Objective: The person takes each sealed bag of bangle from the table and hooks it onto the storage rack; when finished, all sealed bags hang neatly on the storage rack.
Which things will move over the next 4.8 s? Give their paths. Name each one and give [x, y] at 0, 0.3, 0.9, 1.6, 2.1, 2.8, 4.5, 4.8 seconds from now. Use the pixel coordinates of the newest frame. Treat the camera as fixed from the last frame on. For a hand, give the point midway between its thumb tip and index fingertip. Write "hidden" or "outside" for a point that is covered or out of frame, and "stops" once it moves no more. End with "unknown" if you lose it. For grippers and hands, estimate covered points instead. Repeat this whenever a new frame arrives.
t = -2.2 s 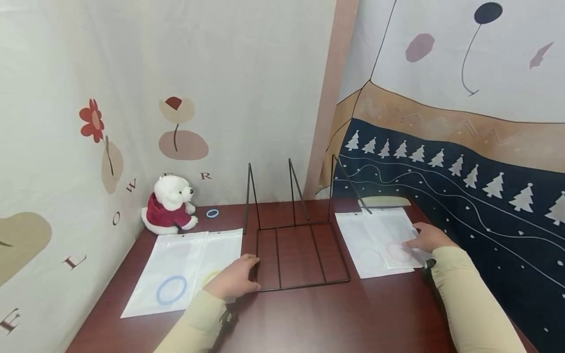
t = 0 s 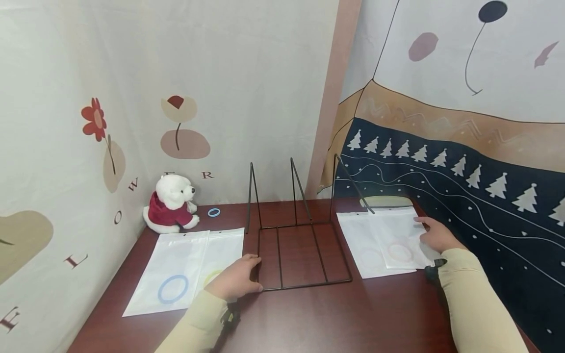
right hand: [414, 231] [414, 229] [411, 224] [409, 218] [406, 215] [405, 211] [404, 204] [401, 206]

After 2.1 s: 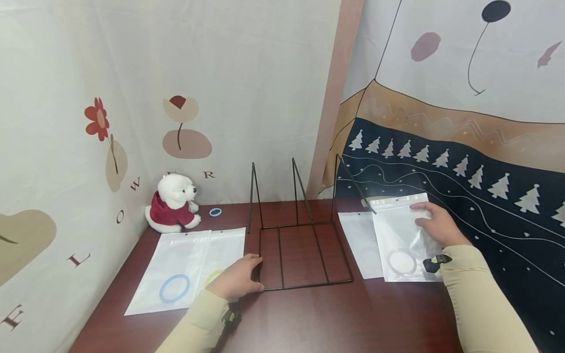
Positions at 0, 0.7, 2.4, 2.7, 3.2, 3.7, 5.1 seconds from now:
sealed bag with pink bangle: [405, 237] [407, 238] [399, 240] [394, 240] [385, 243] [378, 247] [363, 241]
right hand: [408, 215] [407, 211] [406, 205] [403, 207] [398, 209] [392, 212] [381, 207]

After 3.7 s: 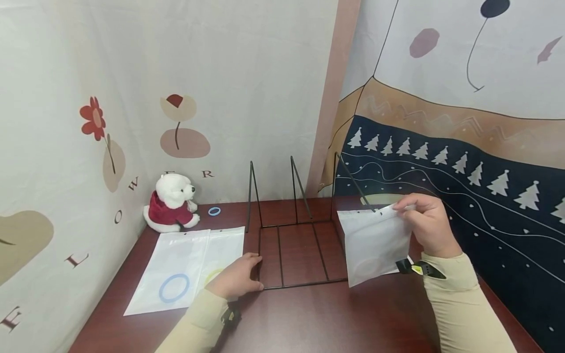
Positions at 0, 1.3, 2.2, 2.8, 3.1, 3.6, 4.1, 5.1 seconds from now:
sealed bag with pink bangle: [377, 245] [362, 240] [358, 234] [353, 226] [353, 227] [347, 226] [348, 225] [346, 220]
right hand: [391, 211] [380, 205] [373, 202] [371, 198] [368, 203] [361, 218] [356, 222] [350, 225]

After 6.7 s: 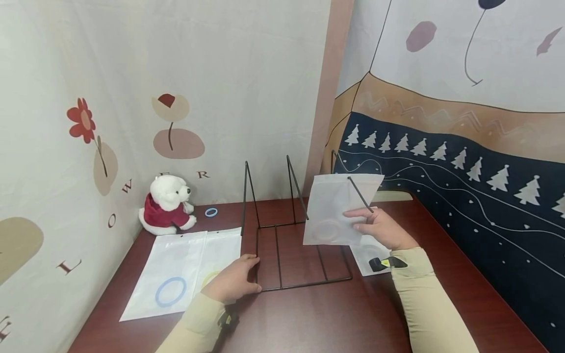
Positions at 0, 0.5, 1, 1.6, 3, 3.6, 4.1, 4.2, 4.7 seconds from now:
sealed bag with pink bangle: [341, 210] [340, 209] [340, 205] [341, 199] [342, 189] [336, 186] stops
right hand: [342, 222] [340, 227] [341, 222] [344, 215] [353, 202] [364, 202] [380, 205] [380, 207] [381, 220]

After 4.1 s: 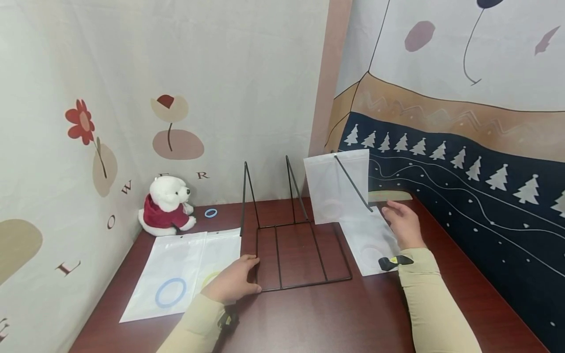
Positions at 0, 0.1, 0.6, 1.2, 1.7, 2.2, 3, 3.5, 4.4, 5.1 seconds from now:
sealed bag with pale bangle: [366, 241] [366, 241] [366, 241] [366, 241] [365, 240] [365, 239] [368, 236] [372, 236] [376, 237] [380, 237]
right hand: [379, 204] [380, 206] [380, 220] [382, 232] [382, 233] [381, 228] [376, 222] [374, 220] [377, 213] [381, 208]

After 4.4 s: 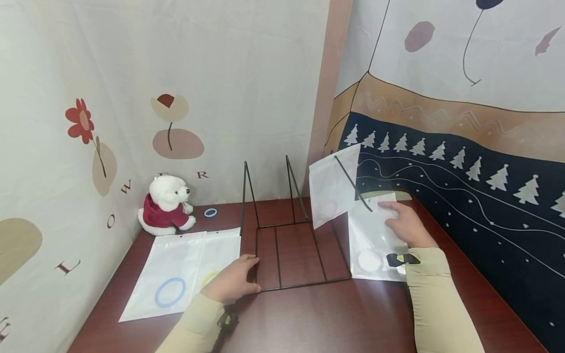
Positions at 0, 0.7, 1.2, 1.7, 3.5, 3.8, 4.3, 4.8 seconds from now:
sealed bag with pale bangle: [376, 237] [379, 237] [379, 233] [375, 230] [353, 251] [343, 251] [329, 250] [315, 252]
right hand: [377, 213] [380, 208] [383, 203] [379, 202] [354, 216] [346, 219] [335, 221] [324, 223]

